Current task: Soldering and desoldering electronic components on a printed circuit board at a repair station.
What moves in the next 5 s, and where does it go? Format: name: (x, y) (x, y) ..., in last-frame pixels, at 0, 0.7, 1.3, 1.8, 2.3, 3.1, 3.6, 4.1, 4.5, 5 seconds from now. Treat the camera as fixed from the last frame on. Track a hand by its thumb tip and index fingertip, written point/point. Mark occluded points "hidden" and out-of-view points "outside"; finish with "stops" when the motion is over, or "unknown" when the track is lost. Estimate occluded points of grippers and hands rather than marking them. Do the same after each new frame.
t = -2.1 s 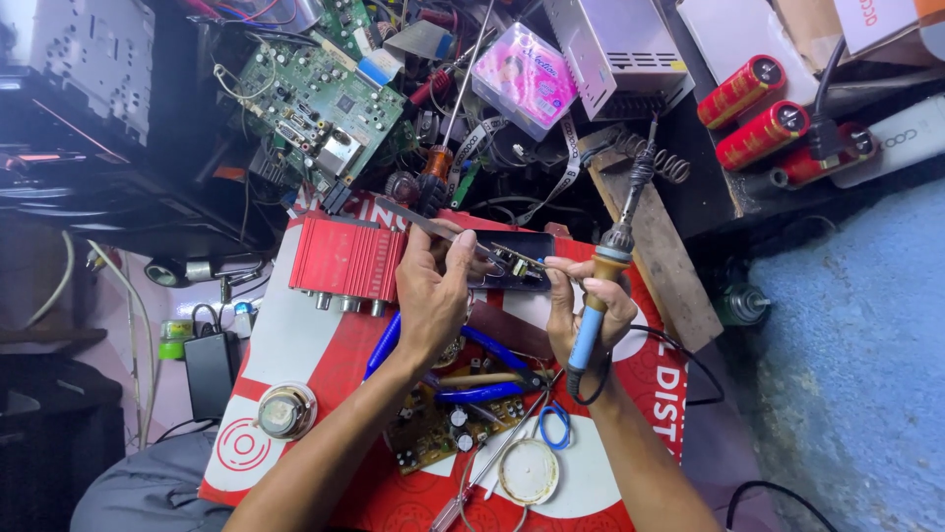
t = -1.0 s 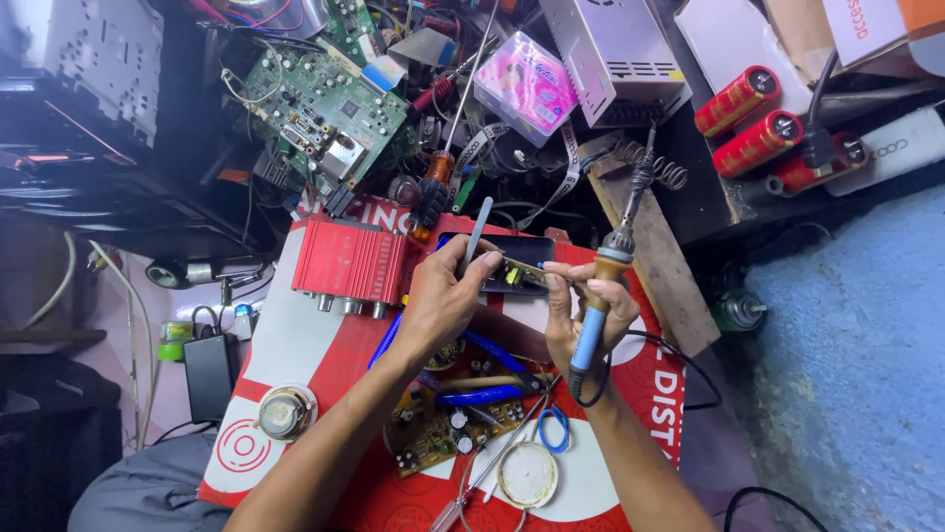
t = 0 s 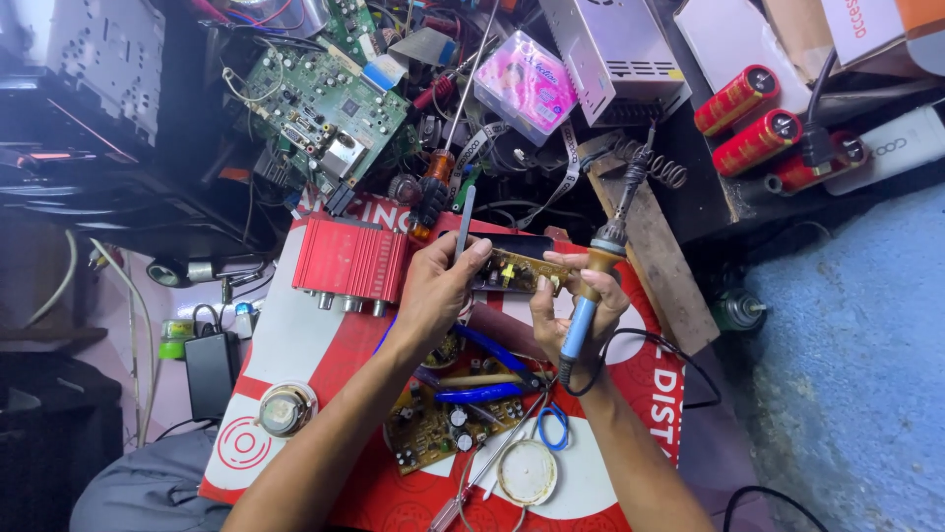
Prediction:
metal tweezers: (464, 229) (455, 227) (455, 226) (456, 226) (457, 227) (454, 234) (457, 238) (455, 236) (458, 249) (471, 254)
left hand: (490, 242)/(492, 253) (488, 241)/(486, 259) (487, 246)/(485, 264) (485, 245)/(485, 260) (482, 242)/(483, 256) (478, 243)/(482, 253) (483, 245)/(485, 256) (480, 245)/(483, 252) (481, 252)/(486, 261) (484, 274)/(489, 273)

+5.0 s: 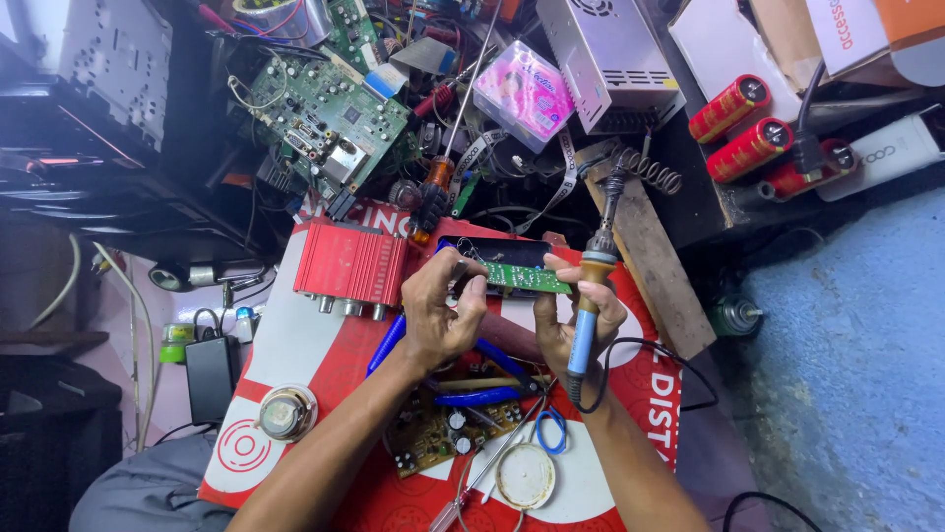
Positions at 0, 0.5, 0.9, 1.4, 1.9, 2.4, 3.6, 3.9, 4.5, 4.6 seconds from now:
soldering iron with blue grip: (598, 260) (592, 261) (570, 261) (547, 261) (539, 260) (544, 256) (560, 250) stops
metal tweezers: (470, 258) (483, 263) (493, 266) (491, 259) (498, 266) (502, 262) stops
small green and tan circuit board: (523, 276) (522, 279) (515, 291) (508, 298) (507, 297) (509, 292) (510, 288) stops
left hand: (482, 278)/(487, 278) (485, 274)/(485, 277) (507, 286)/(509, 279) (503, 293)/(504, 293) (499, 297)/(499, 300) (500, 292)/(500, 295) stops
right hand: (541, 283)/(579, 288) (538, 286)/(576, 288) (529, 288)/(555, 290) (517, 293)/(536, 294) (513, 294)/(531, 290) (511, 294)/(536, 285) (496, 312)/(553, 275) (502, 307)/(557, 275) (501, 310)/(553, 278) (499, 310)/(551, 280)

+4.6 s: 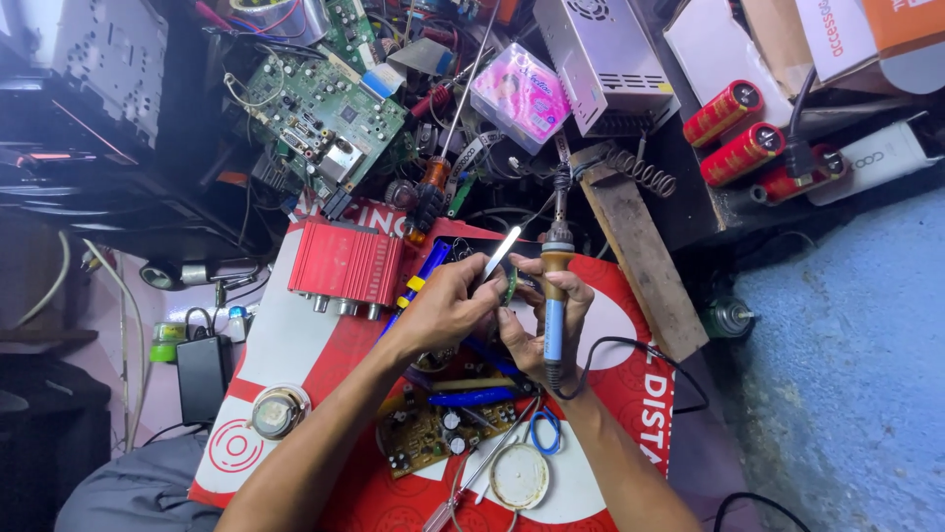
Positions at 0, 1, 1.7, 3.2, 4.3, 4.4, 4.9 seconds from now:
soldering iron with blue grip: (557, 251) (558, 252) (559, 252) (576, 247) (553, 250) stops
right hand: (495, 309)/(547, 279) (504, 309)/(548, 280) (509, 301)/(560, 276) (539, 277)/(575, 265) (523, 286)/(546, 275) stops

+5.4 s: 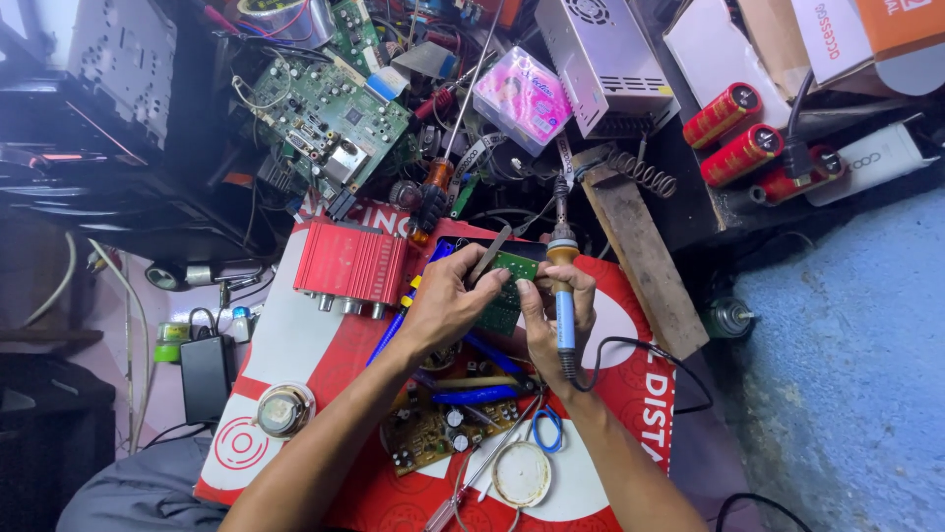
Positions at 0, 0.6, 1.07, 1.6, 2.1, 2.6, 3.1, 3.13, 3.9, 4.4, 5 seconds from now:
soldering iron with blue grip: (563, 248) (607, 254) (609, 256) (610, 255) (600, 254) stops
metal tweezers: (489, 254) (485, 255) (478, 249) (465, 239) (468, 238) (472, 236) (474, 239) (474, 239) (471, 238) stops
small green and tan circuit board: (508, 291) (528, 274) (524, 275) (522, 280) (525, 279) (527, 275) (527, 278) (526, 278) (528, 277) (525, 277) (524, 270)
left hand: (499, 275)/(497, 277) (504, 274)/(496, 280) (499, 263)/(498, 275) (494, 253)/(491, 276) (478, 231)/(496, 276) (491, 235)/(500, 273) (492, 241)/(503, 277) (492, 241)/(504, 276) (491, 238)/(501, 273) (487, 236)/(499, 276) (470, 227)/(482, 263)
right hand: (527, 281)/(553, 272) (548, 283)/(592, 276) (542, 295)/(590, 283) (558, 288)/(596, 281) (565, 286)/(599, 278) (555, 286)/(592, 278) (534, 295)/(588, 280) (532, 296)/(587, 282) (526, 293)/(582, 281) (521, 296)/(584, 285) (537, 288)/(586, 279)

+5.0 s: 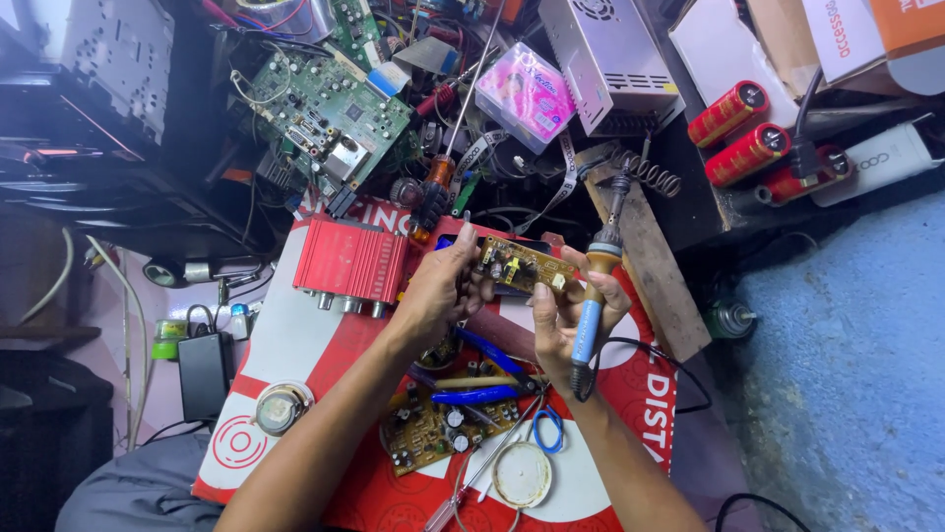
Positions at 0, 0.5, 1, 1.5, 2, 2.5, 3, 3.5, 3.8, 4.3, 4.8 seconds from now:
soldering iron with blue grip: (604, 253) (604, 258) (603, 258) (607, 260) (608, 259) (607, 261) (604, 266) (602, 276) (602, 277) (607, 276) (568, 291)
metal tweezers: (467, 233) (462, 232) (460, 234) (458, 233) (459, 232) (454, 250) (478, 344) (511, 358) (517, 340) (493, 341) (517, 276)
left hand: (471, 225)/(483, 261) (483, 233)/(492, 266) (483, 230)/(486, 263) (484, 235)/(486, 265) (481, 238)/(489, 258) (462, 242)/(478, 205) (518, 327)/(520, 290) (527, 335)/(537, 305) (521, 320)/(546, 300) (527, 313)/(536, 290) (504, 275)/(511, 259)
right hand: (539, 288)/(589, 279) (534, 285)/(590, 277) (530, 282)/(589, 276) (515, 298)/(589, 285) (521, 294)/(593, 282) (517, 291)/(590, 289) (514, 298)/(584, 297) (519, 298)/(581, 308) (523, 295)/(584, 307) (514, 292)/(584, 302) (547, 327)/(545, 297)

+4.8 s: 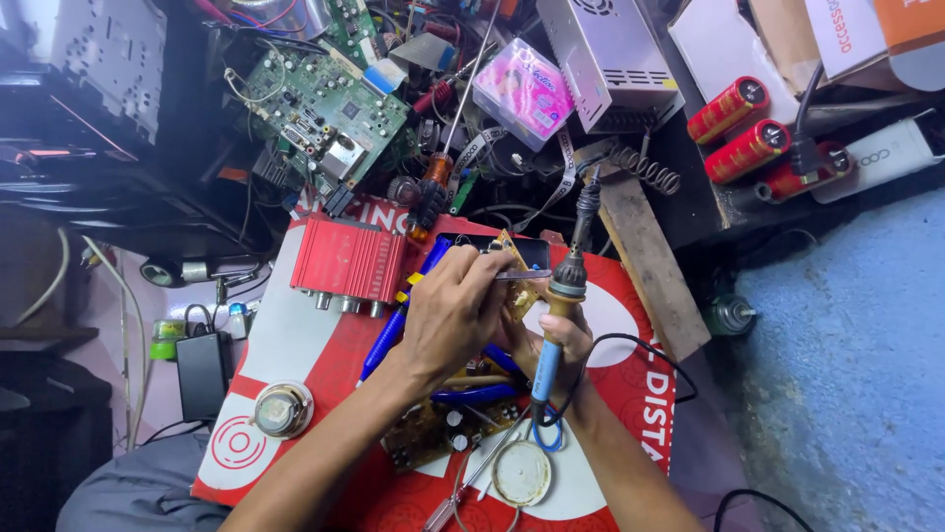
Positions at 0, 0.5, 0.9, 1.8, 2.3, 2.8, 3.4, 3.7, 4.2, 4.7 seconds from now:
soldering iron with blue grip: (567, 290) (572, 271) (578, 260) (567, 259) (570, 261) (581, 258) (585, 260) (578, 264) (593, 269) (590, 270)
metal tweezers: (515, 275) (490, 240) (488, 243) (489, 241) (495, 249) (502, 258) (505, 262) (500, 258) (498, 238) (498, 236)
small green and tan circuit board: (518, 276) (508, 279) (512, 287) (525, 286) (537, 279) (538, 276) (542, 276) (524, 276) (527, 285) (524, 286)
left hand: (502, 274)/(509, 258) (499, 270)/(498, 264) (501, 276)/(502, 283) (516, 270)/(517, 284) (521, 279)/(525, 283) (518, 284)/(521, 284) (520, 287)/(527, 282) (522, 284)/(526, 287) stops
right hand: (546, 325)/(544, 296) (496, 305)/(555, 303) (499, 315)/(565, 291) (556, 303)/(570, 292) (554, 309)/(569, 297) (568, 300)/(579, 298) (564, 296)/(577, 294) (542, 300)/(560, 296) (524, 308)/(575, 302) (518, 315)/(573, 311)

